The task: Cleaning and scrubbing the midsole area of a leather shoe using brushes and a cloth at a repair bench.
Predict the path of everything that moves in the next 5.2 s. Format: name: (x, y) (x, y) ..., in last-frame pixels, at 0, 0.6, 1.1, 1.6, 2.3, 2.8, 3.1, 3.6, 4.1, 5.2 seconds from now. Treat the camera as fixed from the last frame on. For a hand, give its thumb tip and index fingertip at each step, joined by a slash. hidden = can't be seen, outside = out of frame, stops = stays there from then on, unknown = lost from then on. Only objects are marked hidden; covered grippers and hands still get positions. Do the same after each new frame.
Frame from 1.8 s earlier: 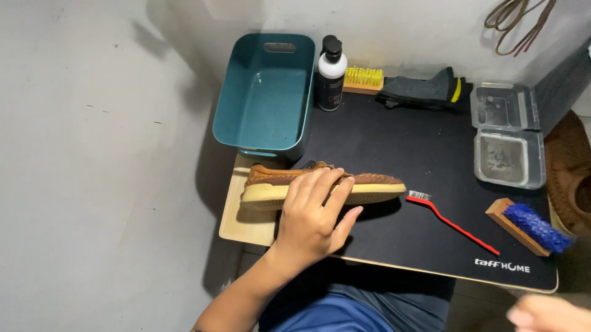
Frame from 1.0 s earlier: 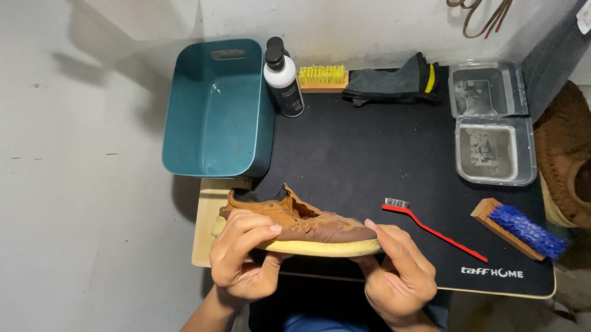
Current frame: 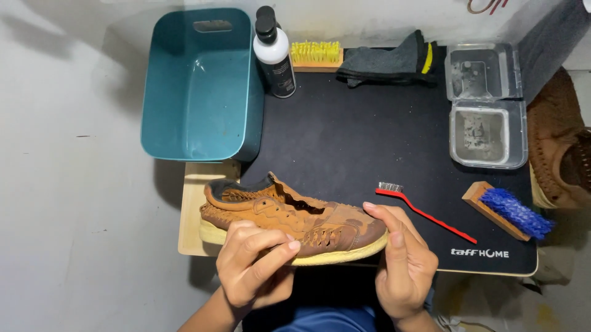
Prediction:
brown leather shoe with cream sole: (294, 226) (289, 226) (297, 212) (302, 208) (307, 212) (312, 217) (318, 211) (321, 215) (318, 222) (316, 221)
small red-handled brush: (421, 212) (421, 212) (441, 217) (521, 154) (541, 162) (514, 162) (522, 158) (441, 211) (406, 222) (399, 227)
left hand: (276, 252)/(293, 244) (286, 236)/(282, 213) (329, 202)/(331, 185) (360, 231)/(346, 183) (348, 237)/(340, 207) (356, 247)/(325, 203) (360, 234)/(330, 199) (365, 216)/(350, 203) (350, 231)/(338, 218) (350, 230)/(339, 218)
right hand: (398, 230)/(367, 211) (409, 234)/(403, 211) (467, 221)/(461, 215) (542, 157)/(534, 145) (564, 162)/(563, 154) (537, 166)/(531, 159) (547, 162)/(545, 156) (464, 210)/(458, 218) (426, 222)/(433, 221) (415, 226)/(430, 222)

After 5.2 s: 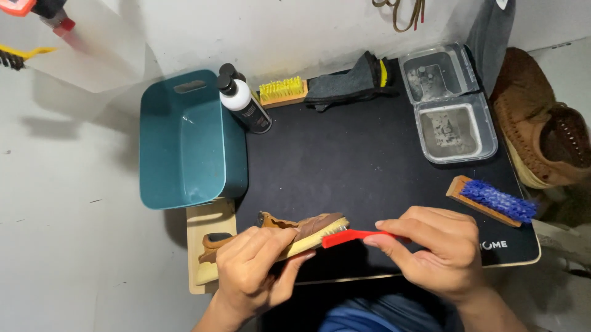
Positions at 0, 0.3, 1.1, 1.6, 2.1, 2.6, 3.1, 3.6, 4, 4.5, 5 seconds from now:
brown leather shoe with cream sole: (274, 243) (274, 242) (273, 240) (275, 238) (273, 237) (272, 234) (271, 230) (271, 236) (273, 231) stops
small red-handled brush: (374, 235) (373, 235) (387, 221) (373, 226) (379, 219) (374, 221) (375, 214) (376, 220) (382, 218) (378, 227) (390, 220)
left hand: (306, 247)/(296, 237) (306, 246)/(297, 235) (307, 244)/(298, 233) (305, 239)/(299, 229) (303, 240)/(294, 230) (301, 238)/(289, 231) (297, 237)/(289, 233) (304, 243)/(296, 234) stops
right hand: (369, 233)/(381, 227) (369, 234)/(381, 228) (374, 229)/(389, 219) (366, 226)/(383, 220) (368, 221)/(383, 220) (363, 225)/(380, 219) (366, 218)/(380, 214) (367, 226)/(383, 219) (372, 222)/(388, 219) (369, 228)/(387, 220) (382, 219)/(400, 217)

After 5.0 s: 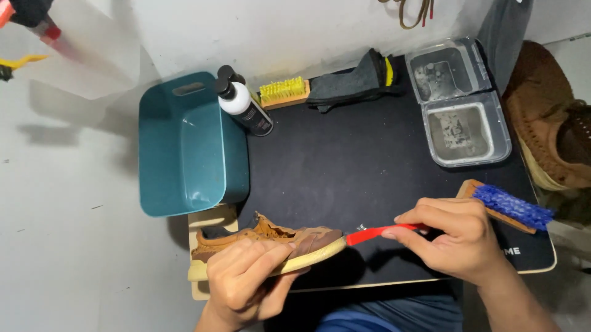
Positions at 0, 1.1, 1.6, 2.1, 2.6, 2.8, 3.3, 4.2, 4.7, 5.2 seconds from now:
brown leather shoe with cream sole: (269, 246) (261, 240) (266, 223) (300, 146) (306, 150) (293, 149) (295, 151) (296, 218) (286, 221) (281, 223)
small red-handled brush: (392, 229) (379, 222) (375, 208) (476, 124) (428, 167) (433, 146) (408, 165) (504, 164) (398, 190) (388, 167)
left hand: (297, 258)/(292, 248) (292, 247)/(285, 237) (293, 227)/(282, 219) (302, 164)/(293, 148) (304, 165)/(301, 154) (302, 162)/(298, 148) (302, 172)/(308, 154) (303, 224)/(290, 208) (321, 212)/(321, 179) (272, 239)/(273, 210)
right hand: (382, 228)/(401, 226) (369, 222)/(389, 221) (367, 211)/(386, 205) (472, 118)/(483, 143) (409, 153)/(415, 158) (409, 138)/(430, 155) (394, 150)/(417, 171) (510, 170)/(504, 164) (402, 202)/(397, 194) (396, 191)/(388, 172)

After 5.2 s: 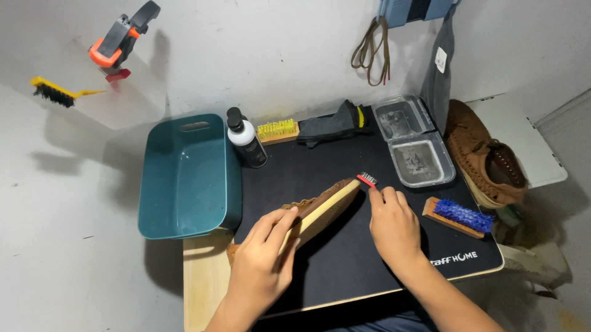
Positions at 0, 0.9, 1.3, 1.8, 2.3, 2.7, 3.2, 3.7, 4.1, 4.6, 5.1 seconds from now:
brown leather shoe with cream sole: (300, 221) (290, 222) (282, 220) (289, 224) (285, 228) (277, 236) (271, 242) (283, 231) (284, 192) (283, 186) (274, 200)
small red-handled brush: (374, 188) (370, 206) stops
gray cloth with yellow trim: (333, 124) (333, 124) (333, 124) (333, 124) (358, 145) (331, 203) (319, 221) (352, 197) (340, 157) (283, 236) (302, 205)
left hand: (291, 238)/(294, 209) (248, 242)/(240, 212) (267, 251)/(240, 219) (272, 259)/(261, 237) (271, 266)/(244, 247) (268, 270)/(228, 255) (262, 275)/(217, 264) (272, 273)/(226, 260) (281, 226)/(245, 216) (255, 232)/(240, 217) (267, 253)/(220, 230)
right hand: (381, 208)/(374, 192) (355, 202)/(356, 186) (331, 207)/(329, 184) (329, 147)/(324, 118) (341, 138)/(344, 122) (323, 220)/(310, 194) (307, 233)/(297, 225) (349, 189)/(334, 170) (341, 149)/(327, 122) (263, 246)/(255, 232) (293, 220)/(278, 204)

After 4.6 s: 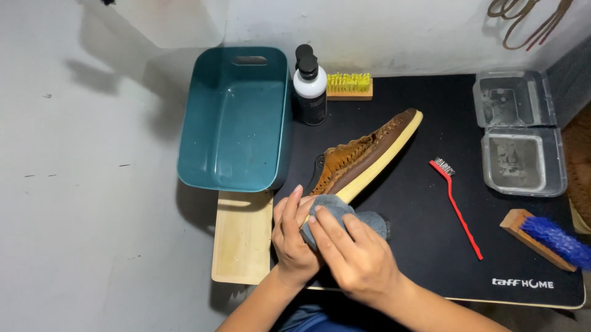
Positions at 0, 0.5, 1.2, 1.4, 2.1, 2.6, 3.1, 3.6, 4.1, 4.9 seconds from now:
brown leather shoe with cream sole: (360, 166) (341, 177) (345, 176) (351, 181) (365, 173) (467, 168) (439, 239) (410, 233) (416, 226) (442, 263)
gray cloth with yellow trim: (340, 219) (360, 190) (354, 200) (391, 172) (422, 158) outside outside (536, 329) outside outside
left hand: (313, 213)/(300, 192) (318, 234)/(273, 199) (315, 234)/(279, 217) (317, 235)/(290, 218) (327, 239)/(313, 211) (344, 230)/(360, 197) (421, 294)/(451, 204) (405, 247)/(426, 219) (417, 251)/(449, 239) (409, 291)/(474, 250)
right hand: (327, 237)/(317, 216) (365, 211)/(352, 189) (350, 230)/(347, 196) (401, 181)/(386, 161) (437, 132)/(427, 109) (544, 193)/outside (428, 291)/(528, 280) outside (450, 319)/(479, 300) outside/(581, 302)

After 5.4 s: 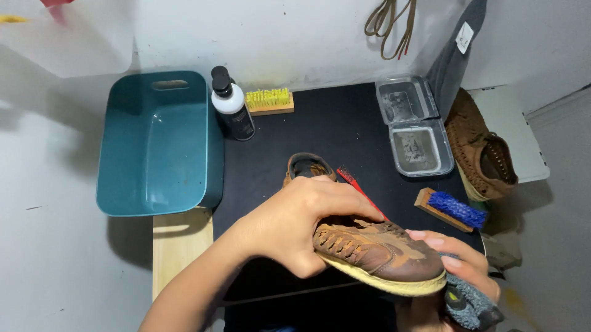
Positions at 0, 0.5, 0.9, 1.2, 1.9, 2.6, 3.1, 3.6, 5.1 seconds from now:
brown leather shoe with cream sole: (365, 238) (368, 244) (380, 222) (372, 229) (379, 239) (376, 226) (366, 227) (378, 235) (346, 210)
gray cloth with yellow trim: (469, 302) (470, 314) (459, 307) (467, 322) (433, 315) (414, 311) (437, 312) hidden (428, 296)
left hand: (339, 250)/(381, 226) (347, 245)/(379, 217) (365, 241)/(358, 214) (375, 273)/(367, 252) (312, 217)/(318, 199) (313, 200)/(298, 165) (317, 207)/(295, 169) (356, 261)/(324, 216) (297, 206)/(277, 162)
right hand: (429, 278)/(448, 256) (428, 284)/(449, 275) (433, 277)/(462, 269) (430, 287)/(456, 287) (453, 310)/(438, 306) (431, 302)/(453, 281) (410, 302)/(430, 288) unknown

